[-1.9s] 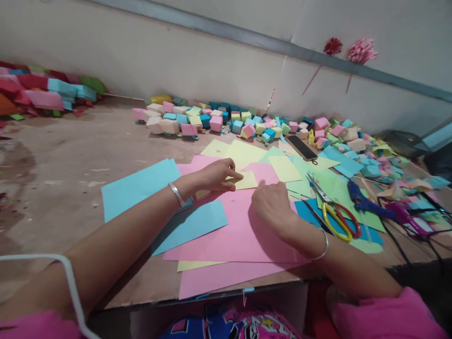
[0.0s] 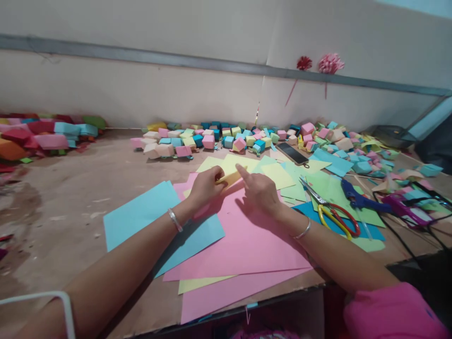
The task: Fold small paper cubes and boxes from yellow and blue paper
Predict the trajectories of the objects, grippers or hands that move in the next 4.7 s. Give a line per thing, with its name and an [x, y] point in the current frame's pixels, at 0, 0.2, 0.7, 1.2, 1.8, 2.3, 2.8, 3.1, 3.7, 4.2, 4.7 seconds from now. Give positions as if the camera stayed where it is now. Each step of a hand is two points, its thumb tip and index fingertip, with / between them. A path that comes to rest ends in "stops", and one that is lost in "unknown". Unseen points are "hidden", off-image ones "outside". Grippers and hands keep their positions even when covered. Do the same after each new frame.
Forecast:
small yellow paper square: [230, 179] [233, 179] [233, 177] [233, 183] [226, 192] [226, 183] [228, 181] [233, 177] [235, 178] [236, 184] [236, 191]
left hand: [223, 183]/[220, 183] [227, 184]/[221, 185] [229, 185]/[220, 187] [225, 167]/[243, 179] [230, 189]/[235, 182] [227, 183]/[230, 174] [231, 188]/[231, 177] [231, 180]/[235, 173] [225, 177]/[224, 177] [226, 178]/[225, 180] [225, 184]/[223, 190]
right hand: [246, 187]/[240, 166] [244, 190]/[235, 175] [242, 188]/[235, 181] [244, 183]/[237, 182] [244, 186]/[238, 188] [243, 187]/[233, 183] [242, 186]/[241, 187] [247, 177]/[254, 188] [246, 177]/[251, 167] [250, 176]/[251, 174] [251, 183]/[248, 185]

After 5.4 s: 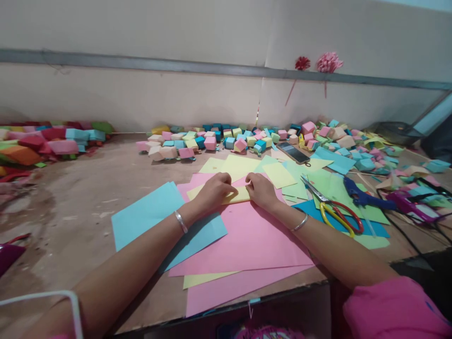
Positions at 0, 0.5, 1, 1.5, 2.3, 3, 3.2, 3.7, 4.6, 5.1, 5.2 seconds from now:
small yellow paper square: [239, 194] [241, 194] [243, 193] [242, 195] [240, 194] [239, 192] [236, 191] [234, 187] [231, 176] [230, 172] [229, 169]
left hand: [230, 193]/[235, 196] [235, 195]/[242, 194] [237, 198]/[237, 200] [235, 198]/[238, 199] [229, 206]/[241, 194] [236, 198]/[234, 179] [234, 204]/[238, 179] [231, 197]/[236, 176] [224, 182]/[229, 172] [221, 178]/[224, 166] [221, 176]/[223, 164]
right hand: [250, 185]/[246, 183] [251, 185]/[247, 184] [243, 214]/[242, 214] [262, 205]/[261, 208] [250, 212]/[252, 217] [251, 210]/[251, 215] [249, 201]/[246, 198] [248, 187]/[243, 177] [249, 179]/[245, 184] [241, 187]/[239, 192] [241, 188]/[237, 190]

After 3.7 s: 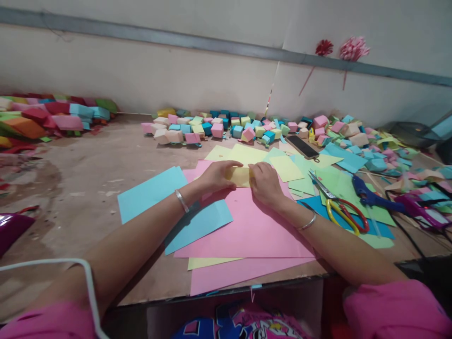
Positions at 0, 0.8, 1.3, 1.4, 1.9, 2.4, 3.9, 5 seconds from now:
small yellow paper square: [239, 176] [238, 165] [237, 160] [236, 158] [238, 158] [245, 149] [249, 158] [241, 154]
left hand: [236, 186]/[242, 166] [231, 170]/[236, 161] [228, 166]/[231, 154] [227, 164]/[230, 152] [231, 159]/[232, 150] [237, 156]/[235, 155] [249, 176]/[249, 168] [246, 173]/[243, 166]
right hand: [253, 177]/[249, 167] [256, 169]/[251, 174] [247, 177]/[245, 182] [247, 178]/[243, 180] [244, 179]/[242, 175] [253, 166]/[252, 172] [251, 168]/[259, 173] [251, 168]/[259, 163]

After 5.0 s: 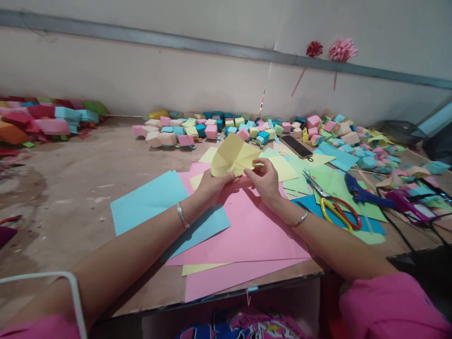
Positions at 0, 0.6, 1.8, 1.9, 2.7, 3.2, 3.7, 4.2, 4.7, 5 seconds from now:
left hand: [241, 176]/[238, 168] [238, 175]/[234, 164] [242, 176]/[237, 164] [241, 175]/[236, 163] [236, 165]/[231, 167] [229, 168]/[226, 163] [234, 175]/[230, 167] [239, 181]/[238, 170] [238, 179]/[238, 168] [240, 180]/[240, 171]
right hand: [246, 170]/[254, 164] [248, 170]/[256, 157] [240, 175]/[244, 171] [240, 176]/[245, 170] [242, 172]/[244, 164] [253, 174]/[241, 171] [239, 181]/[236, 184] [239, 175]/[246, 178] stops

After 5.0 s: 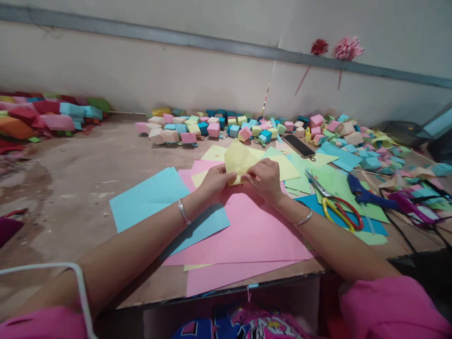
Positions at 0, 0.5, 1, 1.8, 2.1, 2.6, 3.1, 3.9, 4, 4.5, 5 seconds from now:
small yellow paper square: [240, 161] [240, 162] [237, 154] [242, 163] [238, 182] [235, 183] [233, 181] [236, 182] stops
left hand: [242, 178]/[242, 169] [246, 180]/[242, 171] [242, 172]/[239, 162] [240, 181]/[231, 159] [226, 192]/[226, 179] [229, 200]/[224, 206] [227, 199]/[225, 205] [230, 204]/[236, 201] [230, 204]/[236, 201] [229, 201]/[236, 199] [228, 200]/[237, 199]
right hand: [241, 172]/[249, 178] [243, 171]/[249, 174] [247, 168]/[251, 176] [252, 169]/[259, 155] [251, 185]/[251, 166] [245, 193]/[246, 192] [244, 195]/[248, 192] [246, 198]/[249, 204] [248, 199]/[249, 204] [250, 202]/[242, 198] [255, 205]/[250, 206]

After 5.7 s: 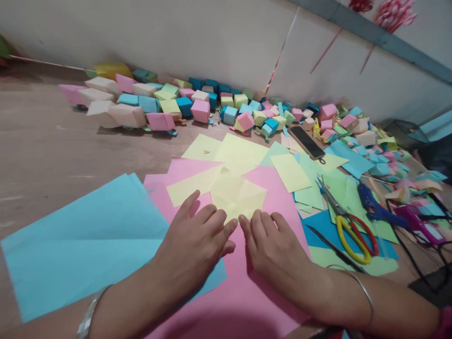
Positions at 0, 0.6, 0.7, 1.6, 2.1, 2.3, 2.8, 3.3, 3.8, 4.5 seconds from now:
small yellow paper square: [237, 197] [237, 198] [236, 198] [240, 198] [230, 217] [232, 210] [238, 206] [236, 202] stops
left hand: [231, 239]/[237, 225] [237, 243]/[227, 234] [236, 243]/[229, 232] [226, 234]/[221, 234] [213, 230]/[218, 234] [215, 232]/[217, 239] [217, 234]/[221, 236] [219, 234]/[219, 242] [228, 215]/[220, 226] [229, 220]/[228, 222]
right hand: [254, 239]/[241, 218] [252, 244]/[236, 218] [252, 243]/[240, 220] [286, 199]/[266, 183] [248, 235]/[250, 242] [249, 232]/[249, 237] [239, 231]/[253, 233] [249, 213]/[252, 219] stops

